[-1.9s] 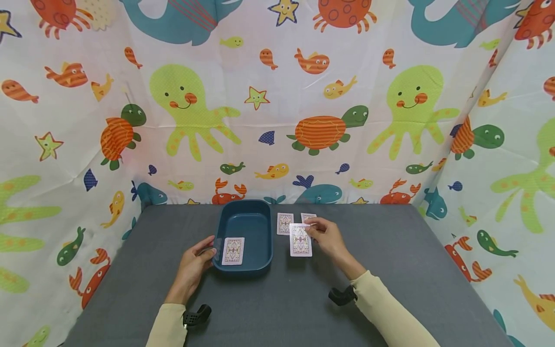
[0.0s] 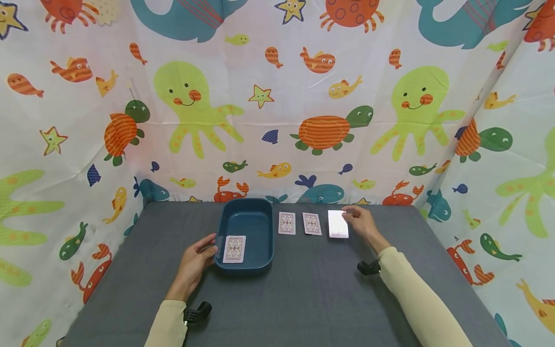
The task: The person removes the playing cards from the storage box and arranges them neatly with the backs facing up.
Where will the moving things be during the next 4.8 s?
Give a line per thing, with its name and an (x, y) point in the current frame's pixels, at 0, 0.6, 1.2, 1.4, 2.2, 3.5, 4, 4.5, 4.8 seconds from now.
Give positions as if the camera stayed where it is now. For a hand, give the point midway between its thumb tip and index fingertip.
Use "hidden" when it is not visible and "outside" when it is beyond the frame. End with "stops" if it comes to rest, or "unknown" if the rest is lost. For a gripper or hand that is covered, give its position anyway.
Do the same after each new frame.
right hand: (344, 211) (341, 212) (342, 212) (340, 213) (342, 211) (327, 220) (316, 226) (302, 231) (291, 234)

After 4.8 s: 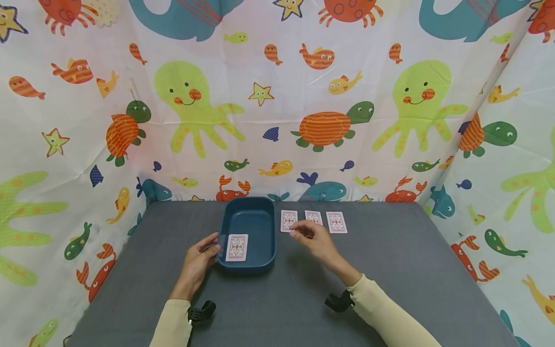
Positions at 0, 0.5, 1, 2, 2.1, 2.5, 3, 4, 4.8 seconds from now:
right hand: (293, 231) (275, 232) (260, 231) (244, 230) (242, 231) (242, 231) (243, 234) stops

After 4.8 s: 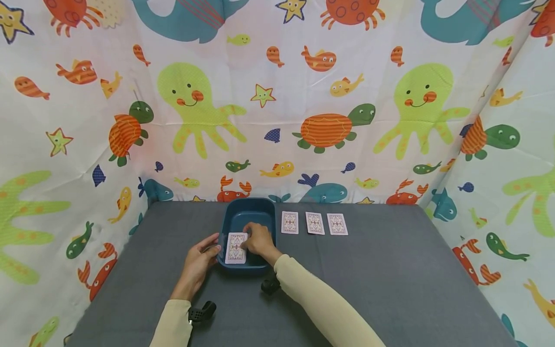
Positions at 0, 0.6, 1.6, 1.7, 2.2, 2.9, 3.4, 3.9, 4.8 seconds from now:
playing card with red patterned back: (237, 247) (236, 245) (241, 235) (243, 236) (260, 236) (290, 238) (309, 238) (327, 237) (350, 233)
right hand: (246, 238) (246, 233) (252, 220) (254, 221) (271, 222) (300, 224) (319, 225) (338, 224) (357, 219)

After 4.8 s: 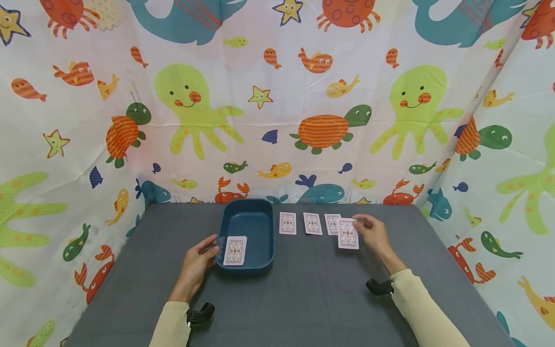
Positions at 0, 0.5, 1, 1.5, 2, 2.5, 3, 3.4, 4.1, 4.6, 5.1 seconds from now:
playing card with red patterned back: (348, 233) (356, 229) (358, 223) stops
right hand: (354, 219) (362, 215) (363, 211) (363, 212) (362, 214) (363, 210) (357, 208) (341, 210) (324, 214) (314, 218) (302, 219)

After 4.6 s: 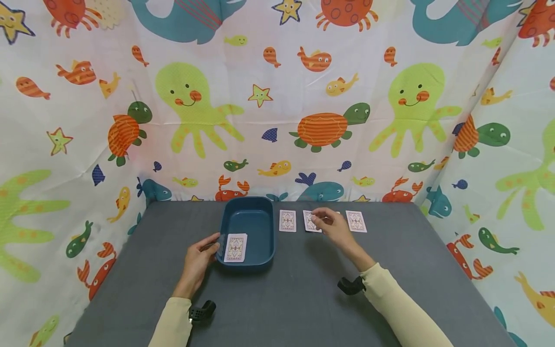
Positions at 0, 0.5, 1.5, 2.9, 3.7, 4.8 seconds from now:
right hand: (314, 215) (302, 217) (267, 218) (239, 227) (244, 236) (246, 234)

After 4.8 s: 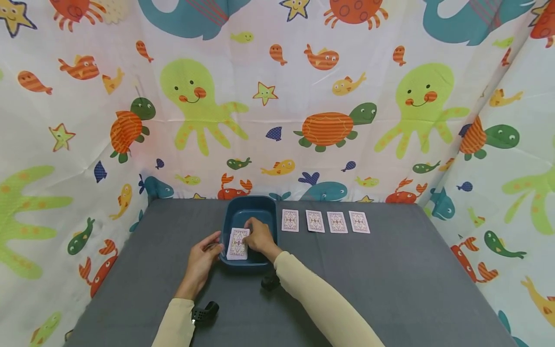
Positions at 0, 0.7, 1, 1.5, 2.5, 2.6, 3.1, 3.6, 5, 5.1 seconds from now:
playing card with red patterned back: (238, 242) (240, 229) (238, 226) (246, 222) (275, 230) (279, 231) (297, 236) (296, 242) (291, 247) (291, 247)
right hand: (248, 233) (250, 218) (249, 213) (257, 211) (286, 217) (291, 218) (305, 224) (304, 230) (299, 236) (299, 236)

